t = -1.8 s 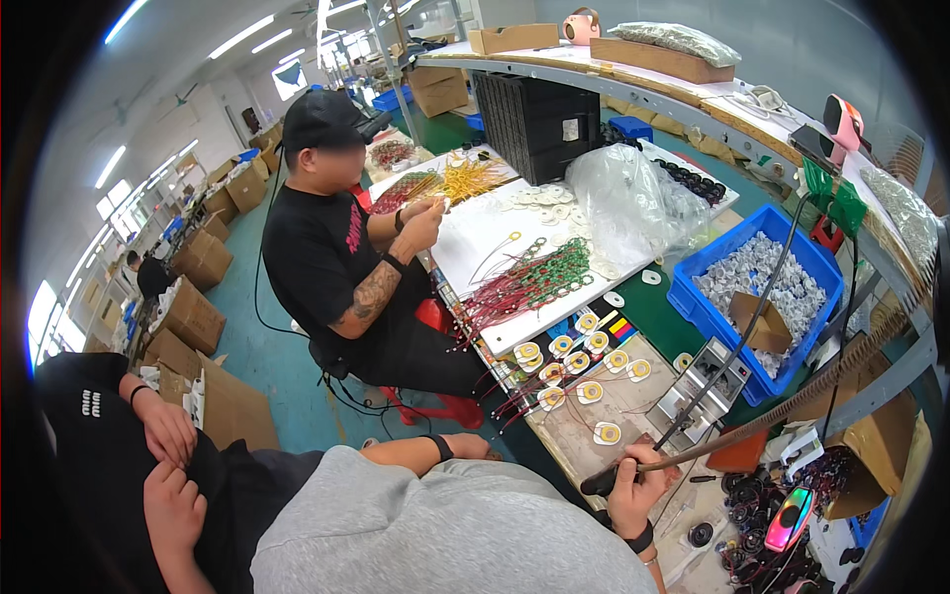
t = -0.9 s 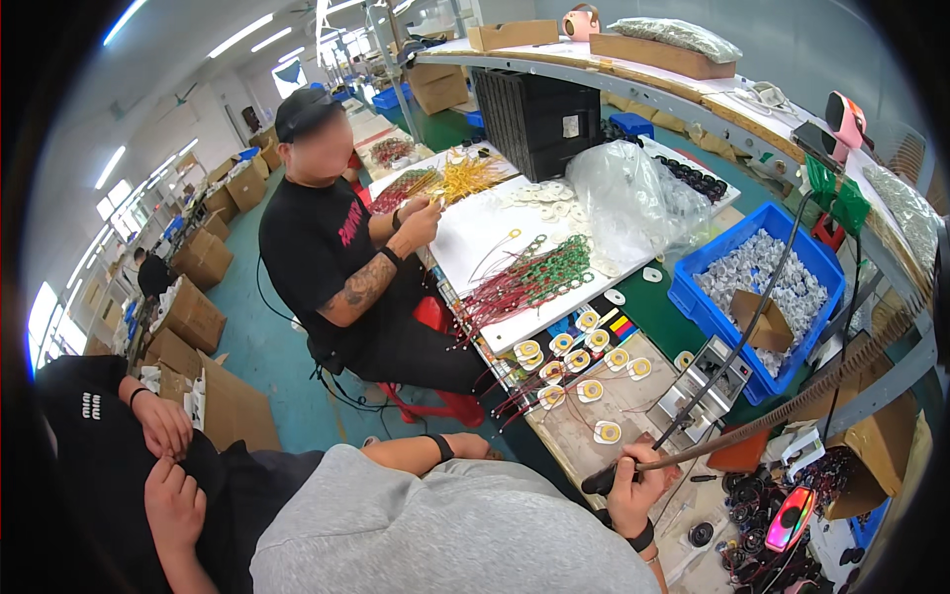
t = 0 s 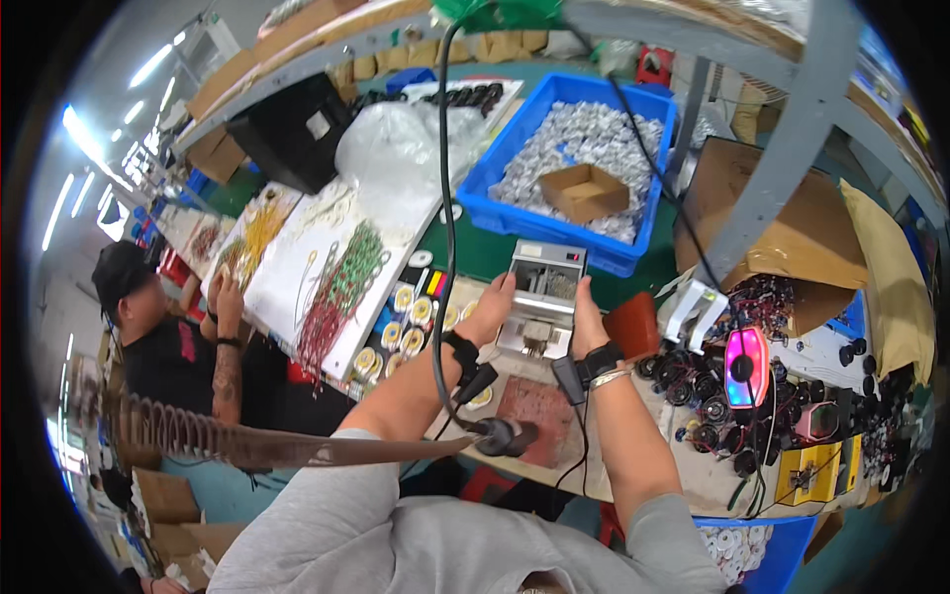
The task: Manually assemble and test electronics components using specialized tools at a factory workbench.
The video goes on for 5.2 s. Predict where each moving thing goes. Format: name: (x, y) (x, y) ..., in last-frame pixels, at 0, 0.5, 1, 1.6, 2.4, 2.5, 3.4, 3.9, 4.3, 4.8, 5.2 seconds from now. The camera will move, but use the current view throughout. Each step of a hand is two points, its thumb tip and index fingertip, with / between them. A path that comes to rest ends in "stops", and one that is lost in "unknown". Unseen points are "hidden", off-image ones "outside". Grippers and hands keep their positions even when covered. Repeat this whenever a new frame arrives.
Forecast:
silver screw feeder machine: (542, 300) (500, 305) (491, 297) (482, 300) (481, 299) (491, 296) (504, 303) (540, 304) (558, 308) stops
left hand: (510, 271)/(509, 274) (467, 300)/(482, 298) (462, 300)/(480, 297) (448, 300)/(470, 298) (458, 300)/(477, 304) (455, 296)/(475, 297) (470, 299)/(483, 297) (507, 292)/(507, 286) (528, 293)/(527, 287) (501, 348)/(512, 348) (497, 365)/(506, 366)
right hand: (587, 276)/(556, 281) (540, 271)/(518, 278) (519, 276)/(527, 261) (515, 272)/(511, 270) (522, 271)/(520, 270) (525, 271)/(521, 272) (546, 274)/(530, 280) (585, 303)/(576, 301) (602, 302)/(594, 305) (515, 477)/(570, 391) (467, 446)/(485, 413)

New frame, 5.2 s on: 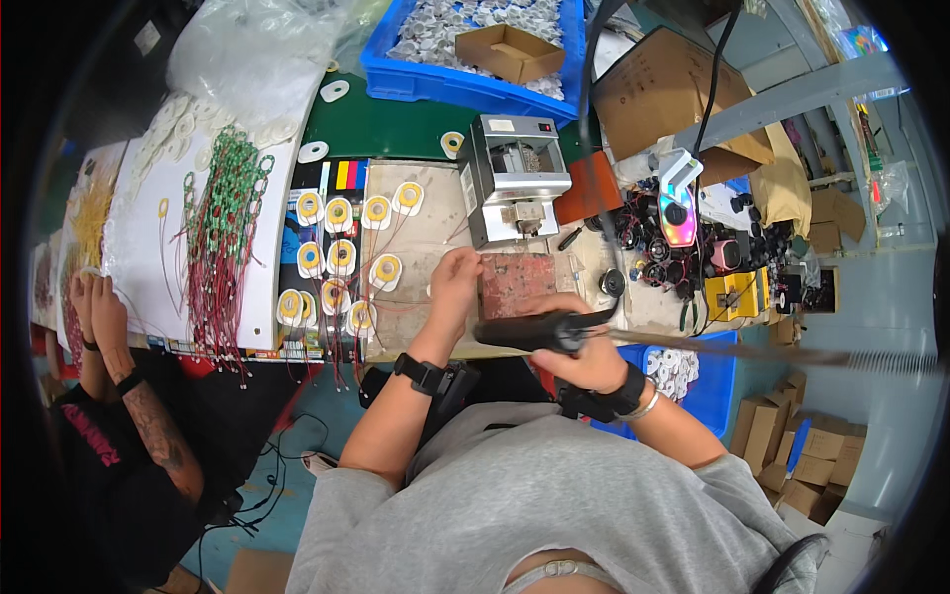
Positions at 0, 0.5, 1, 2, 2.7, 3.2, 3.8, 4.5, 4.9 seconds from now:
black electric screwdriver: (534, 333) (653, 288) (642, 273) (539, 275) (569, 274) (569, 274) (554, 319) (599, 303) (599, 303)
left hand: (471, 255)/(473, 252) (471, 221)/(458, 209) (468, 296)/(463, 278) (550, 335)/(519, 282) (442, 378)/(437, 362) (454, 366)/(452, 348) (454, 367)/(449, 347) (486, 324)/(478, 313) (408, 420)/(400, 414)
right hand: (537, 357)/(540, 313) (661, 297)/(666, 272) (637, 285)/(657, 256) (562, 439)/(555, 422) (579, 294)/(578, 280) (553, 329)/(603, 262) (564, 359)/(566, 326) (529, 412)/(521, 409) (555, 404)/(550, 401)

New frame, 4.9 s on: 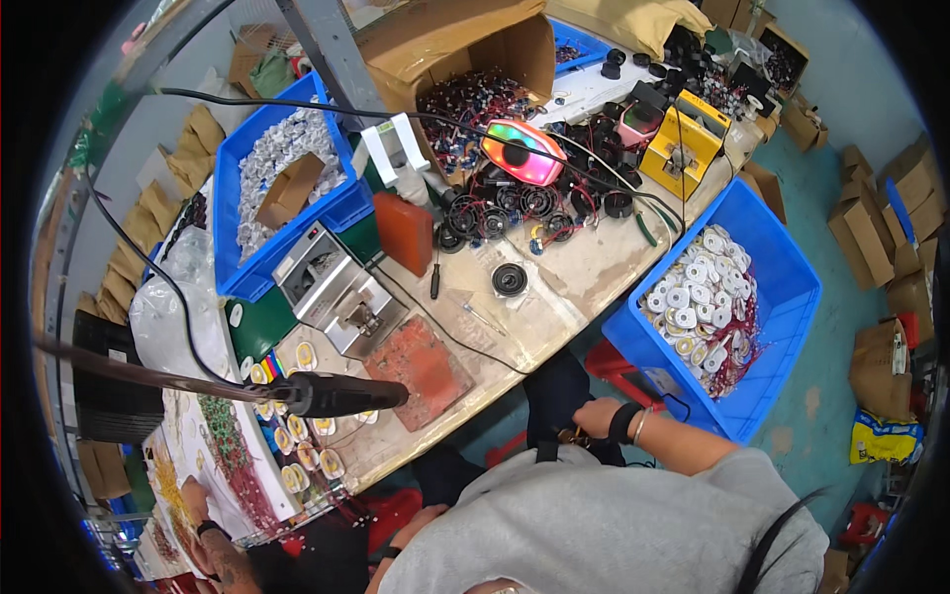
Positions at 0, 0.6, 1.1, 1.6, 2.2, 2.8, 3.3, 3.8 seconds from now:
silver screw feeder machine: (338, 293) (338, 293) (338, 293) (338, 293) (338, 293) (351, 268) (341, 287) (347, 278)
left hand: (448, 522)/(444, 519) (469, 487)/(463, 479) (466, 490)/(459, 479) (456, 492)/(450, 479) (292, 320)/(302, 304) (289, 293)/(310, 275) (287, 298)/(301, 275) (288, 284)/(316, 263)
right hand: (583, 429)/(580, 428) (527, 373)/(527, 367) (466, 311)/(465, 310) (464, 310)/(464, 306) (348, 231)/(358, 229) (376, 236)/(367, 222) (356, 237)/(348, 245) (355, 221)/(347, 237)

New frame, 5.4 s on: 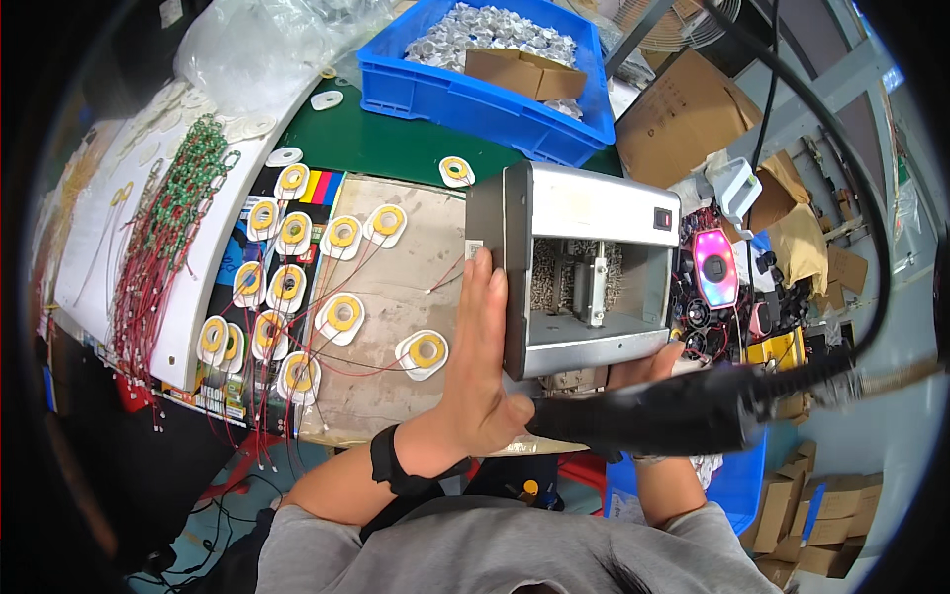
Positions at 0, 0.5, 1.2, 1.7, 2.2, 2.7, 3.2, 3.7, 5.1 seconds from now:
silver screw feeder machine: (576, 275) (563, 271) (582, 193) (561, 199) (560, 211) stops
left hand: (531, 406)/(495, 268) (531, 425)/(481, 278) (560, 209)/(514, 167) (535, 213)/(503, 194) (468, 403)/(457, 384) (429, 402)/(421, 385) (439, 354)/(436, 344) (421, 368)/(418, 360) (377, 383)/(381, 380)

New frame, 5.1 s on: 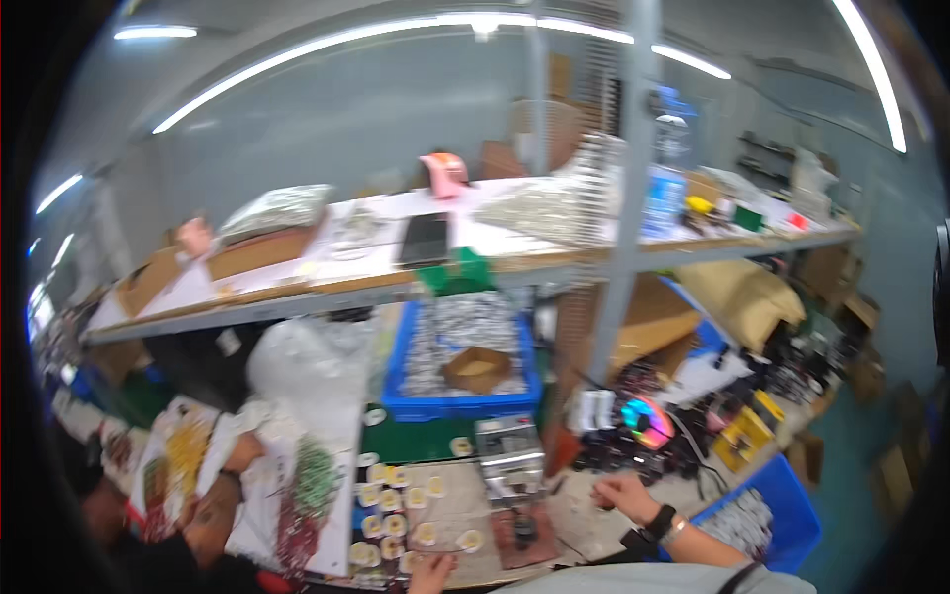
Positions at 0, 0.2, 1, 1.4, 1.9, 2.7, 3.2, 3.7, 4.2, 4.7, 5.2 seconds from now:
small cardboard tray: (477, 370) (477, 370) (477, 370) (477, 370) (477, 370) (477, 370) (477, 370) (452, 359) (395, 440) (427, 554) (401, 513)
left hand: (446, 558)/(450, 558) (456, 554)/(458, 552) (468, 568)/(468, 566) (475, 573)/(475, 571) (457, 555)/(459, 558) (434, 458)/(430, 446) (391, 411)/(388, 409) (431, 373)/(433, 376) (360, 455)/(357, 448) (390, 564)/(390, 552) (370, 511)/(363, 504)
right hand: (600, 485)/(595, 488) (789, 318)/(782, 323) (721, 534)/(690, 512) outside/(650, 583) (623, 508)/(617, 505) (659, 564)/(652, 565) outside outside outside (440, 577)/(464, 548) outside

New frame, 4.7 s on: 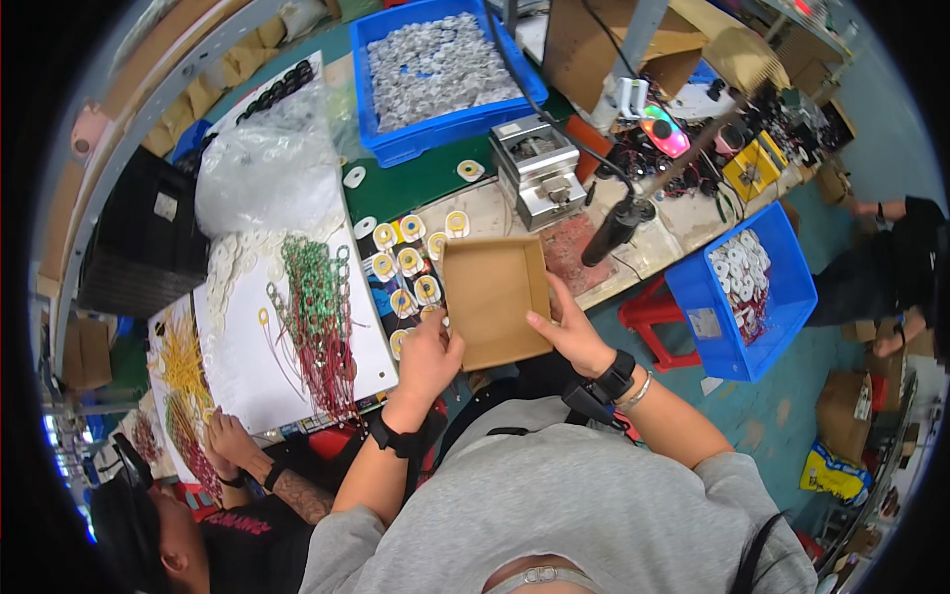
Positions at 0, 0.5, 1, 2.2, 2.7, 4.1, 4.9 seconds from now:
silver screw feeder machine: (537, 171) (537, 171) (542, 170) (539, 168) (533, 163) (515, 216) (509, 209)
small cardboard tray: (497, 300) (435, 267) stops
left hand: (455, 332)/(448, 316) (399, 278)/(387, 274) (521, 158)/(508, 169) (523, 172)/(511, 180) (504, 185)/(501, 182) (453, 269)/(477, 244) (446, 270)/(470, 239)
right hand: (527, 324)/(536, 277) (570, 346)/(564, 337) (618, 167)/(614, 167) (566, 140)/(562, 152) (569, 133)/(556, 136) (524, 198)/(510, 144) (518, 187)/(513, 142)

